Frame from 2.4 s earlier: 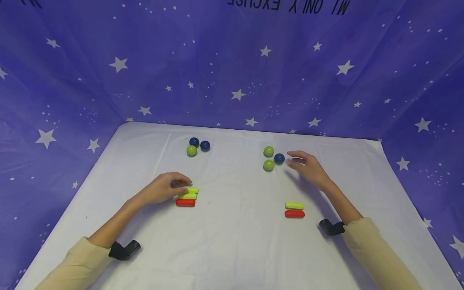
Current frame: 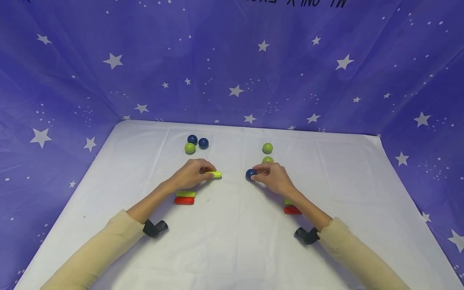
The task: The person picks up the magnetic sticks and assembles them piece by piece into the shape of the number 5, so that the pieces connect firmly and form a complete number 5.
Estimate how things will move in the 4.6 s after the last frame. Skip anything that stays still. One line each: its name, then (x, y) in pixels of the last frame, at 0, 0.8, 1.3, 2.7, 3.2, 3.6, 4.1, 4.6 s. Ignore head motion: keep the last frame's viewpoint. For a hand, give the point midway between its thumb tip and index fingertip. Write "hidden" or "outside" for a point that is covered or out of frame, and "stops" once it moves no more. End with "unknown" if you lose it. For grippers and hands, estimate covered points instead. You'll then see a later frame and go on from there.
yellow magnetic stick: (213, 174) (232, 171) stops
green magnetic ball: (190, 148) (190, 148) (190, 148) (205, 162) (218, 171) stops
left hand: (213, 175) (231, 171) (229, 164) (204, 160) (217, 170) (216, 169) (192, 190) (189, 190)

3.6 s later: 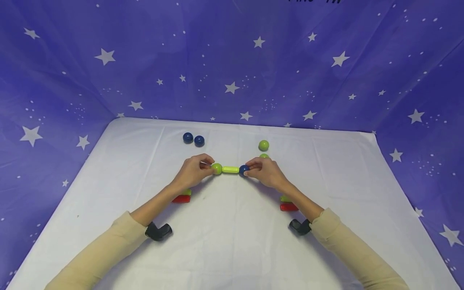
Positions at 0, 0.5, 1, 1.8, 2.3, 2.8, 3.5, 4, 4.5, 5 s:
yellow magnetic stick: (186, 192) (184, 192) (185, 188) (211, 184) (215, 182) stops
green magnetic ball: (264, 156) (264, 156) (264, 156) (264, 156) (264, 156) (264, 156) (264, 156) (277, 149) (289, 143) (263, 155)
left hand: (212, 167) (187, 188) (185, 188) (209, 182) (213, 181) (212, 169) (216, 167) stops
right hand: (245, 170) (244, 171) (245, 171) (244, 171) (244, 171) (244, 171) (247, 167) (263, 155) (285, 141) (262, 153)

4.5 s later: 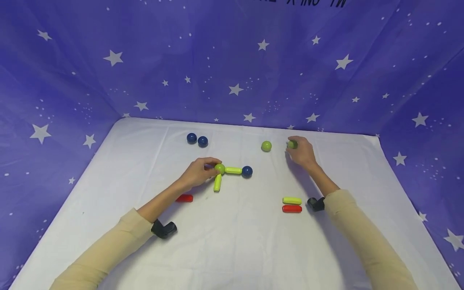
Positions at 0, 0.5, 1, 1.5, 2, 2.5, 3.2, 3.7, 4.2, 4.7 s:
green magnetic ball: (292, 145) (266, 156) (226, 194) (218, 197) stops
left hand: (219, 167) (219, 168) (219, 167) (219, 167) (214, 168) (210, 194) stops
right hand: (288, 143) (265, 154) (223, 194) (217, 198) (215, 196) (215, 195) (257, 149) (273, 148) (282, 184) (283, 199)

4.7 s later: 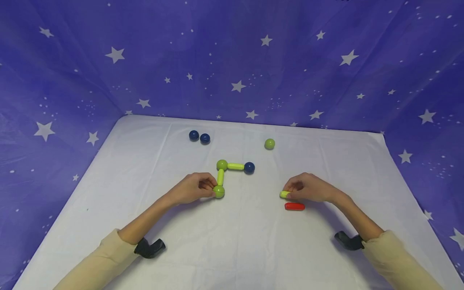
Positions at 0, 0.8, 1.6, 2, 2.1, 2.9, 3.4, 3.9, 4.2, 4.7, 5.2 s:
yellow magnetic stick: (289, 195) (232, 197) stops
green magnetic ball: (270, 143) (270, 143) (270, 143) (270, 143) (270, 143) (264, 158) (254, 185) (249, 195) stops
left hand: (214, 192) (214, 192) (214, 193) (213, 193) (214, 193) (214, 193) (214, 193) (218, 193) (223, 195) stops
right hand: (286, 198) (229, 198) (246, 167) (268, 142) (270, 141) (264, 157) (255, 185) (250, 197) stops

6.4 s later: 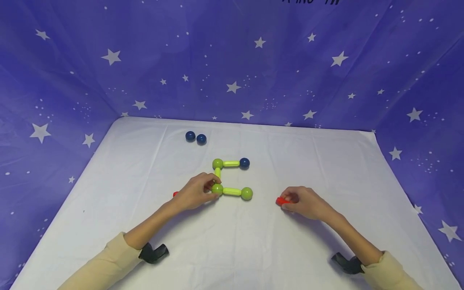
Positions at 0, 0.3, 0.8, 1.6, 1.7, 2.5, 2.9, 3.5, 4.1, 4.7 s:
red magnetic stick: (283, 201) (265, 208) (251, 206) stops
blue magnetic ball: (190, 136) (190, 136) (190, 136) (190, 136) (190, 136) (190, 137) (193, 143) (238, 212) (248, 221) (248, 222)
left hand: (218, 192) (218, 190) (220, 188) (220, 187) (219, 184) (189, 134) (193, 143) (237, 216) (247, 225) (247, 226)
right hand: (281, 206) (263, 207) (250, 205) (247, 191) (247, 191) (247, 190) (247, 190) (246, 189) (246, 190) (251, 195)

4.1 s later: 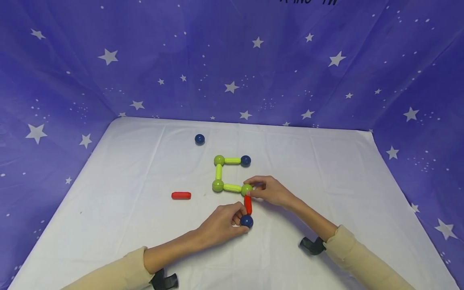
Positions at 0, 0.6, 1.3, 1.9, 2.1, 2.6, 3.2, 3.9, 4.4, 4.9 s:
red magnetic stick: (181, 196) (181, 196) (181, 196) (181, 196) (183, 195) (218, 211) (232, 220) stops
left hand: (246, 225) (246, 226) (241, 220) (185, 194) (182, 197) (218, 215) (231, 223) (207, 168) (195, 141) (198, 139)
right hand: (244, 190) (250, 195) (248, 224) stops

